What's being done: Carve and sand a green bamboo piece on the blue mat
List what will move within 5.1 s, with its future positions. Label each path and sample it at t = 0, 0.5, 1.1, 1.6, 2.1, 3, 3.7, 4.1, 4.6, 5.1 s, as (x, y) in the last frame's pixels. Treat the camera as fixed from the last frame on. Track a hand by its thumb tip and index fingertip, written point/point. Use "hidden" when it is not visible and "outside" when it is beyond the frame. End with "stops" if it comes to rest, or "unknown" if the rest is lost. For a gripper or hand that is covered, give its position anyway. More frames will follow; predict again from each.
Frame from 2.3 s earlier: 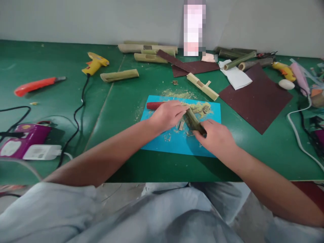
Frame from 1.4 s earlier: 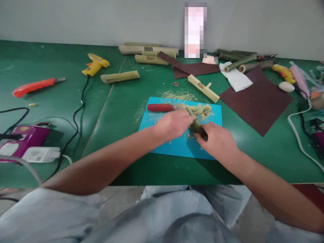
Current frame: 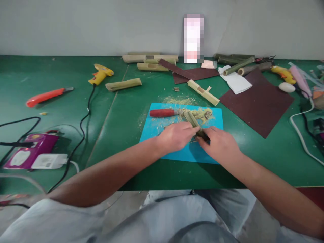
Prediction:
left hand: (191, 126)/(196, 122) (191, 126)/(196, 121) (187, 116)/(190, 113) (186, 109)/(189, 111) (191, 126)/(196, 121) (191, 126)/(195, 122) (189, 122)/(194, 118) (189, 119)/(193, 115) (191, 123)/(194, 119) (191, 124)/(196, 121)

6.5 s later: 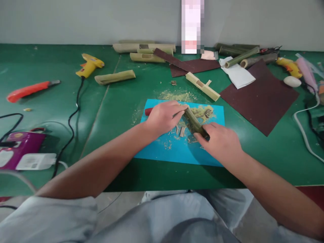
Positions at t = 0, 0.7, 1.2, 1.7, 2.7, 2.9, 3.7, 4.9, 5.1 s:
left hand: (187, 116)/(191, 111) (193, 125)/(198, 120) (192, 126)/(197, 120) (189, 125)/(195, 119) stops
right hand: (198, 132)/(205, 135) (200, 131)/(206, 134) (208, 107)/(207, 107) (193, 103)/(195, 104) (195, 91)/(196, 94) (192, 104)/(192, 105) (196, 105)/(192, 101) (184, 100)/(184, 100) (185, 101)/(184, 102)

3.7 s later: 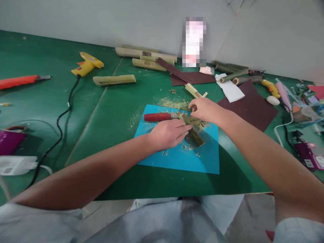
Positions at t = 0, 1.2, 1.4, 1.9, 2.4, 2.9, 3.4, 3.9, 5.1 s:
short green bamboo piece: (192, 130) (192, 130) (192, 130) (192, 131) (192, 131) (192, 131) (193, 130) (192, 130) (193, 123)
blue mat: (178, 138) (178, 138) (178, 138) (178, 138) (178, 138) (178, 138) (178, 138) (178, 139) (182, 130)
right hand: (194, 114)/(190, 110) (183, 109)/(182, 109) (183, 109)/(182, 111) (188, 106)/(185, 106) (184, 108)/(179, 110) (184, 106)/(182, 108) (190, 114)/(187, 114) (191, 112)/(188, 113) (192, 106)/(192, 108)

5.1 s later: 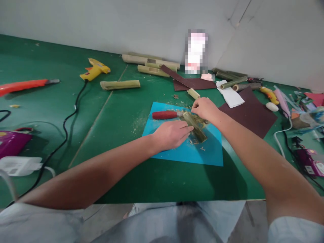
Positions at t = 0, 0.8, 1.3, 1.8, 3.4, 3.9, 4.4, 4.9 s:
short green bamboo piece: (195, 127) (200, 120) (197, 126) stops
small folded sandpaper scrap: hidden (185, 123) (191, 115) hidden hidden hidden hidden hidden
blue mat: (183, 134) (189, 129) stops
left hand: (189, 134)/(193, 129) (188, 122)/(192, 120) (192, 118)/(195, 115) (195, 122)/(197, 119) (194, 122)/(195, 121) (193, 121)/(194, 120) (194, 125)/(195, 125) (193, 121)/(194, 120)
right hand: (194, 110)/(193, 113) (204, 128)/(208, 124) (198, 134)/(203, 135) stops

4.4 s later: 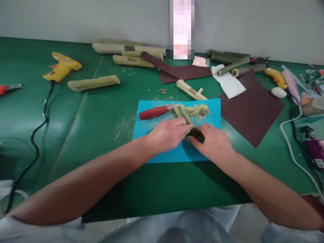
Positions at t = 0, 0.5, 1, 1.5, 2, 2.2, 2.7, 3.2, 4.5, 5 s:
small folded sandpaper scrap: hidden hidden (175, 107) (175, 104) (175, 111) (177, 113) (176, 114) (180, 114) (190, 124) (191, 125)
left hand: (186, 124)/(188, 123) (183, 120)/(186, 117) (177, 113)/(180, 112) (171, 101)/(176, 110) (179, 113)/(183, 107) (180, 114)/(182, 113) (178, 116)/(182, 110) (182, 122)/(186, 118) (184, 123)/(187, 120) (185, 123)/(188, 120)

